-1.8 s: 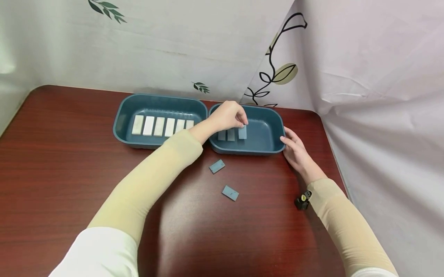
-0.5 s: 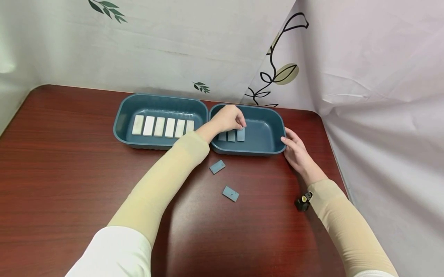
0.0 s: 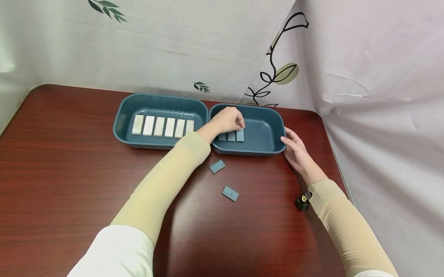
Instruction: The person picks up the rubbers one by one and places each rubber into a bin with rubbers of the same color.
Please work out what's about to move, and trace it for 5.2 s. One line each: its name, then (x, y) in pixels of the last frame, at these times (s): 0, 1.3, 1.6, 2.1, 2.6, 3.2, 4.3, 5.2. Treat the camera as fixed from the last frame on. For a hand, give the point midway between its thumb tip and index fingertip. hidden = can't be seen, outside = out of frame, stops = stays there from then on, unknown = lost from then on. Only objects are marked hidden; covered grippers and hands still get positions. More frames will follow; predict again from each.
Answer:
left hand: (240, 127) (240, 129) (240, 129) (241, 127) (248, 124) (252, 128) (240, 167) (232, 186)

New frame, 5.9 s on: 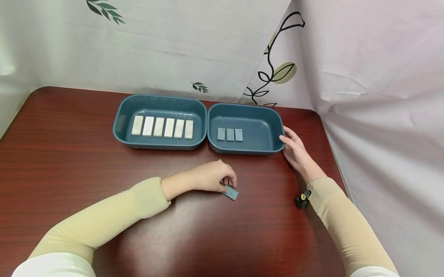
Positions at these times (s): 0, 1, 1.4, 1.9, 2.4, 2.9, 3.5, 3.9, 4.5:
blue-grey rectangular rubber: (230, 193) (229, 193) (229, 194) (229, 195) (229, 195) (234, 190) (239, 175) (245, 160) (253, 142)
left hand: (227, 191) (223, 194) (223, 195) (222, 196) (223, 197) (228, 192) (234, 175) (240, 158) (251, 137)

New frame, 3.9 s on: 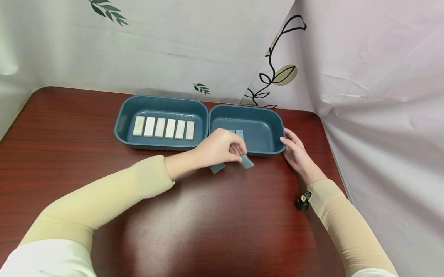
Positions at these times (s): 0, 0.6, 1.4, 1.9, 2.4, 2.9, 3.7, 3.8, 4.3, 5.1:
blue-grey rectangular rubber: (246, 161) (254, 143) (254, 132) (251, 134) (250, 134) stops
left hand: (241, 159) (252, 138) (253, 126) (251, 127) (249, 128) (248, 128) (248, 128) (247, 128) (248, 130) (250, 135)

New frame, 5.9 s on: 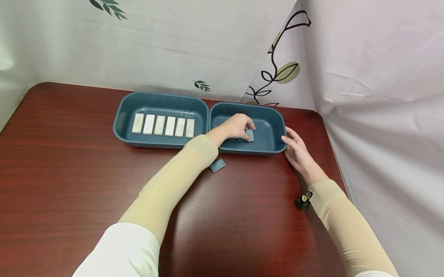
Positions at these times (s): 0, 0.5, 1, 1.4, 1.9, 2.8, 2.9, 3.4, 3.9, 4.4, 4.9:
left hand: (252, 135) (251, 135) (251, 135) (252, 133) (254, 127) (250, 125) (249, 125) (241, 131) (234, 143) (226, 155) (219, 166)

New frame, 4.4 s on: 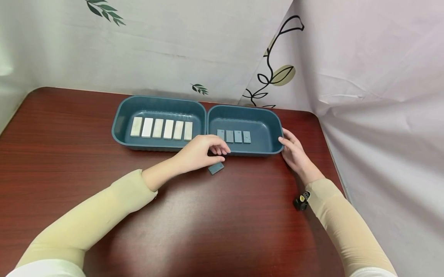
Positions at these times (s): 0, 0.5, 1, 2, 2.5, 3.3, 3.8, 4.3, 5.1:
blue-grey rectangular rubber: (216, 168) (216, 168) (216, 168) (217, 167) (217, 166) (218, 167) (218, 168) (219, 169) (228, 173)
left hand: (224, 157) (217, 167) (211, 168) (214, 166) (216, 167) (216, 168) (218, 168) (218, 170) (229, 171)

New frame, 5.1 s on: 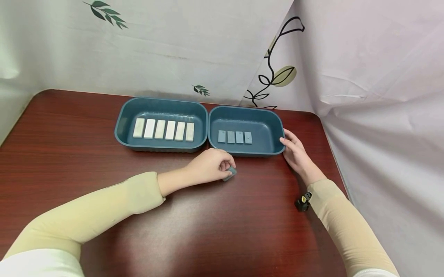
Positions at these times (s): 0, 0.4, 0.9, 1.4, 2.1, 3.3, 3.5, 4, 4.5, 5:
blue-grey rectangular rubber: (230, 173) (238, 170) (246, 164) (253, 155) (259, 137) (258, 130) (257, 131) (259, 135) stops
left hand: (230, 172) (237, 169) (246, 162) (252, 153) (258, 133) (256, 124) (255, 125) (257, 128) stops

